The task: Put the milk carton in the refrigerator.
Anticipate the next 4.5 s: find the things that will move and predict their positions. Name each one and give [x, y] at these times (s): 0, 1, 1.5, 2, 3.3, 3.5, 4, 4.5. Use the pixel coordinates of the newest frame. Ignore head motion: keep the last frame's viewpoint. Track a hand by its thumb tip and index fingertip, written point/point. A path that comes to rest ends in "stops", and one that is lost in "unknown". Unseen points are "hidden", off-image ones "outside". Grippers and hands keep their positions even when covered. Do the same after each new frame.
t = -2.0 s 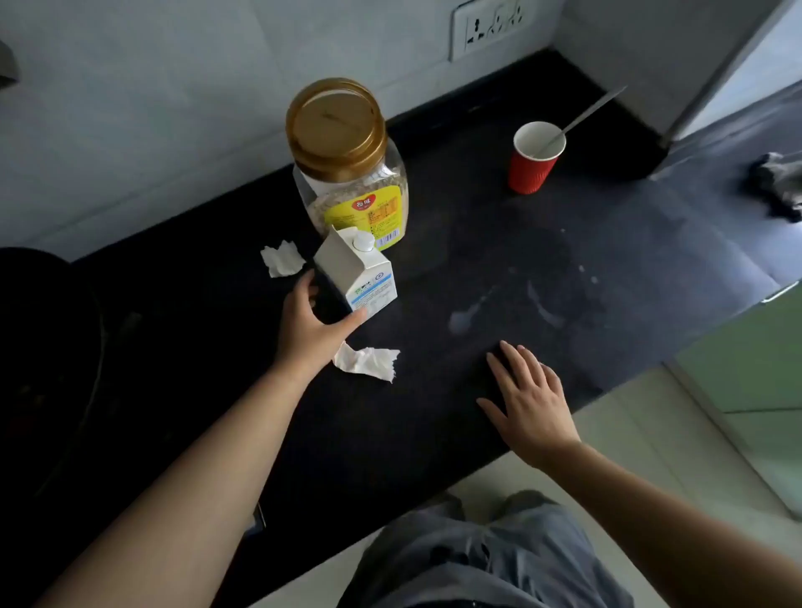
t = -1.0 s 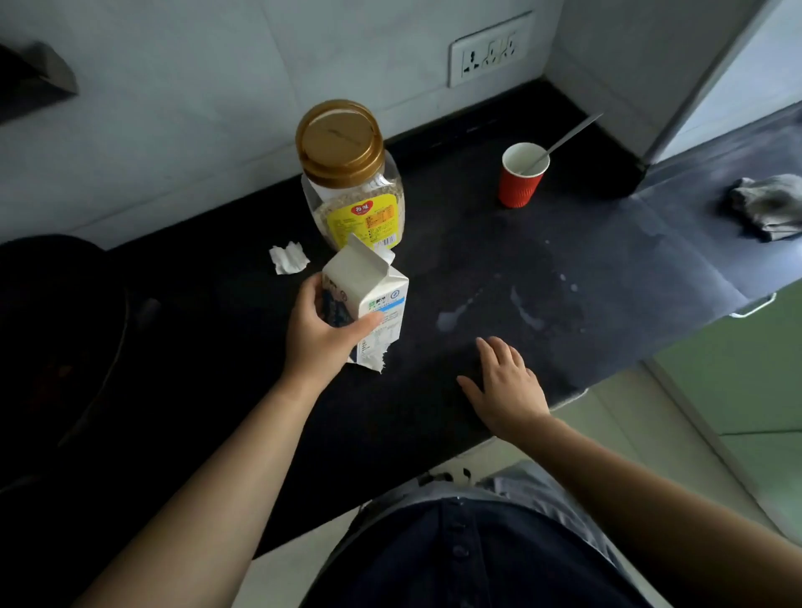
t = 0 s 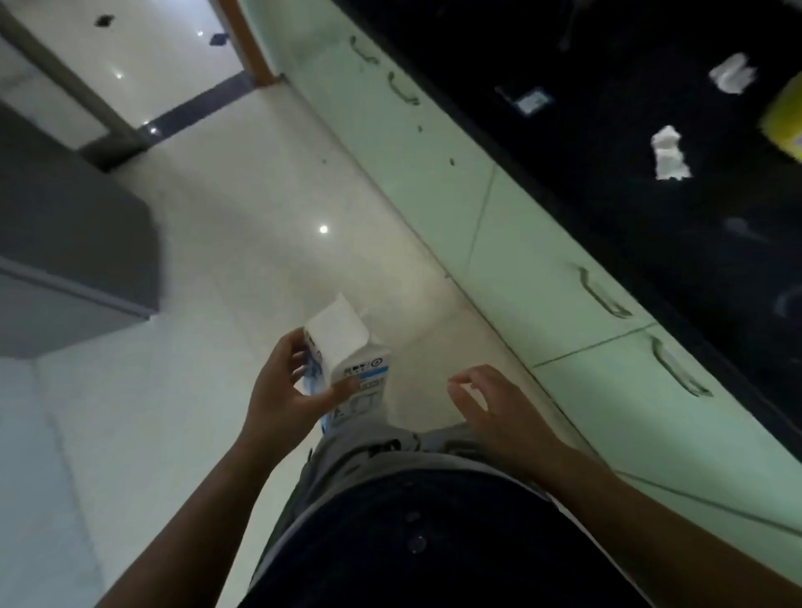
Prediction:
white and blue milk carton: [347, 364] outside outside outside outside outside outside outside
left hand: [361, 387]/[325, 335] outside outside outside outside outside outside outside
right hand: [446, 385]/[446, 384] outside outside outside outside outside outside outside

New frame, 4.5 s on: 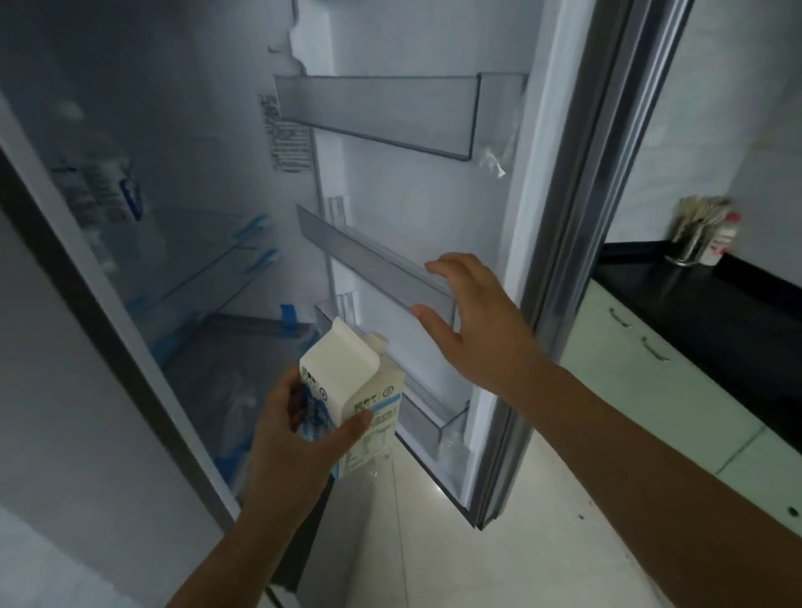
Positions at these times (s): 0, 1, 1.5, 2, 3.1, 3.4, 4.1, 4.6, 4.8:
white and blue milk carton: [352, 395] [418, 276] [419, 275] [331, 303] [70, 256] [58, 253] [70, 260] stops
grey upper refrigerator door: [457, 226] [472, 200] stops
left hand: [365, 422]/[333, 373] [429, 281]/[403, 251] [442, 276]/[408, 254] [364, 302]/[317, 283] [109, 234]/[28, 237] [102, 230]/[12, 232] [165, 211]/[105, 203] [412, 212]/[404, 196] [439, 235]/[433, 213]
right hand: [417, 304]/[430, 265] [519, 232]/[519, 228] [511, 221]/[509, 219] [391, 272]/[370, 258] [196, 246]/[191, 250] [193, 248]/[191, 251] [237, 205]/[235, 200] [454, 207]/[453, 196] [505, 219]/[504, 213]

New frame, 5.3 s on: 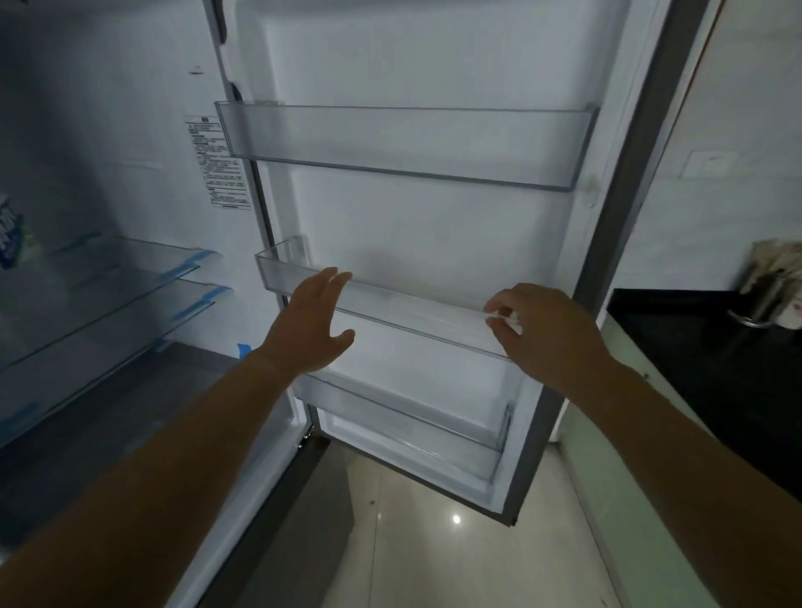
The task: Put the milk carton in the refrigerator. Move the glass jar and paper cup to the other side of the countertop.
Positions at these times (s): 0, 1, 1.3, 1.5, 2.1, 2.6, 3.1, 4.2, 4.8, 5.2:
grey upper refrigerator door: [432, 244] [405, 315] [369, 344] [269, 353] [131, 290] [2, 269] [57, 376] hidden hidden hidden
left hand: [354, 333]/[345, 274] [299, 488]/[290, 408] [244, 531]/[205, 428] [154, 605]/[100, 493] outside outside outside unknown
right hand: [486, 317]/[483, 306] [477, 446]/[529, 372] [416, 494]/[435, 422] [322, 542]/[326, 444] outside/[32, 340] outside [22, 507]/outside unknown

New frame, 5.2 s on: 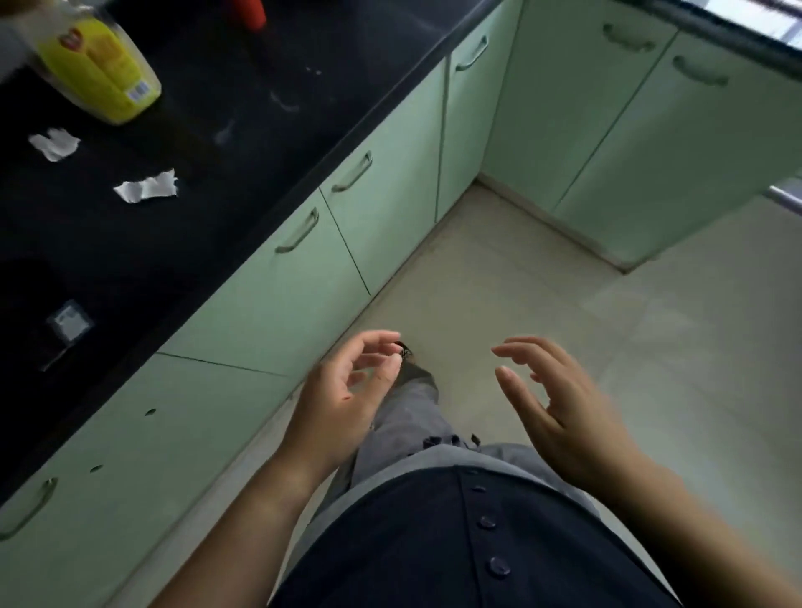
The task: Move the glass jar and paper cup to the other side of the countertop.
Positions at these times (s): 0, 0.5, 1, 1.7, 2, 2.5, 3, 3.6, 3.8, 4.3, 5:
oat jar with gold lid and yellow label: [90, 63] [90, 63] [90, 63] [90, 63] [90, 63] [90, 63] [90, 63] [82, 52] [65, 19] [198, 107] [361, 479]
red paper cup: [251, 13] [251, 13] [251, 13] [246, 14] [238, 7] [207, 2] outside outside outside [312, 10] [324, 334]
left hand: [397, 358]/[406, 341] [289, 93]/[295, 83] [233, 57]/[229, 62] [228, 78]/[204, 73] [226, 78]/[203, 71] outside outside outside outside outside [301, 485]/[313, 502]
right hand: [498, 371]/[487, 352] [357, 55]/[358, 73] outside [236, 3]/outside outside outside outside outside outside [281, 3]/outside [336, 376]/[277, 332]

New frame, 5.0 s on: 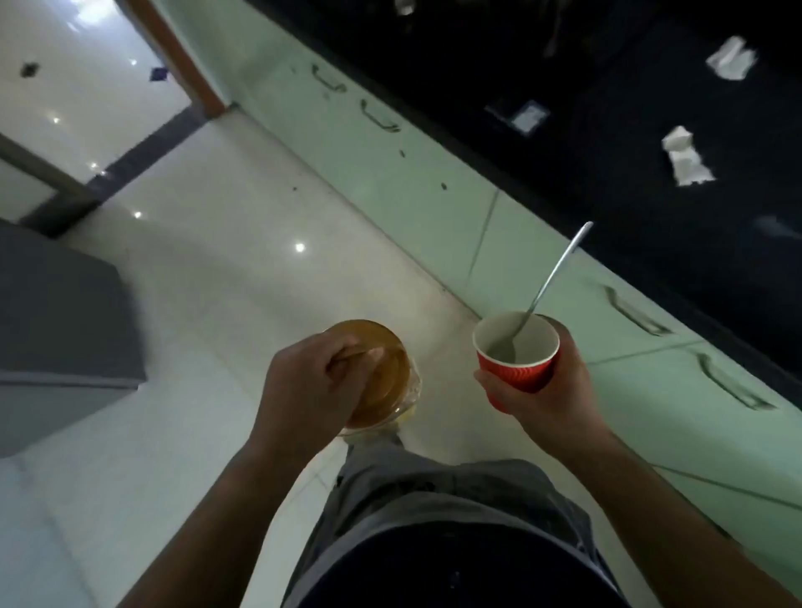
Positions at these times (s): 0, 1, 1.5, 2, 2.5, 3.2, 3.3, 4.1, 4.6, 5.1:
oat jar with gold lid and yellow label: [373, 379] [93, 145] [58, 8] outside outside outside outside outside outside outside
red paper cup: [515, 357] [115, 22] outside outside outside outside outside outside outside outside
left hand: [381, 351]/[365, 356] [34, 77]/[52, 98] outside outside outside outside outside outside outside outside
right hand: [474, 378]/[521, 317] [106, 56]/[136, 15] outside outside outside outside outside outside outside outside

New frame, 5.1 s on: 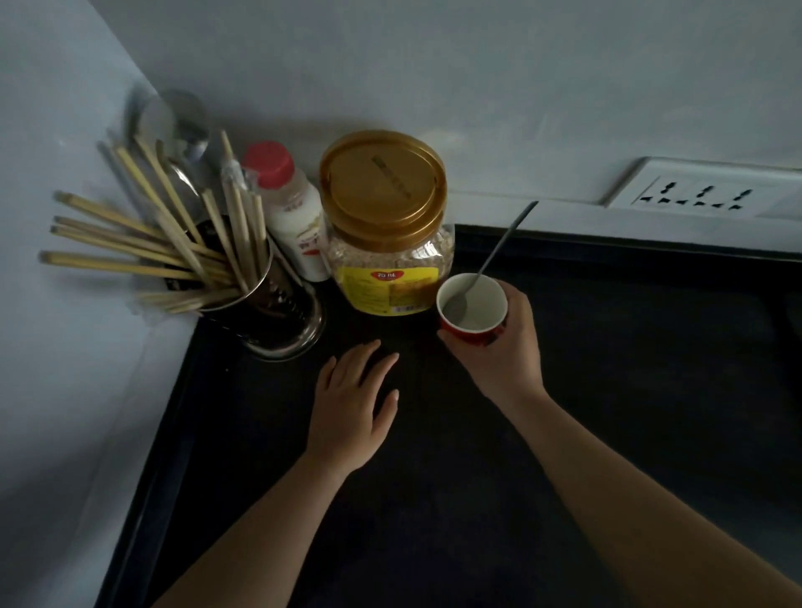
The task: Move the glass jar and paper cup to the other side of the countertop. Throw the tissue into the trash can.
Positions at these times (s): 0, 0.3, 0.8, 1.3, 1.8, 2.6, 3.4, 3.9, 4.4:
long metal spoon: [494, 255] [494, 255] [494, 255] [525, 316] [495, 277] [202, 286] hidden hidden hidden
left hand: [393, 392]/[391, 357] [393, 391]/[391, 355] [393, 390]/[389, 356] [394, 390]/[390, 356] [380, 393]/[374, 358] [284, 433]/[285, 392] [372, 551]/[380, 517] unknown
right hand: [440, 335]/[489, 280] [443, 321]/[490, 270] [448, 354]/[492, 304] [515, 315]/[511, 304] [497, 245]/[493, 245] [232, 280]/[242, 273] outside/[509, 580] unknown

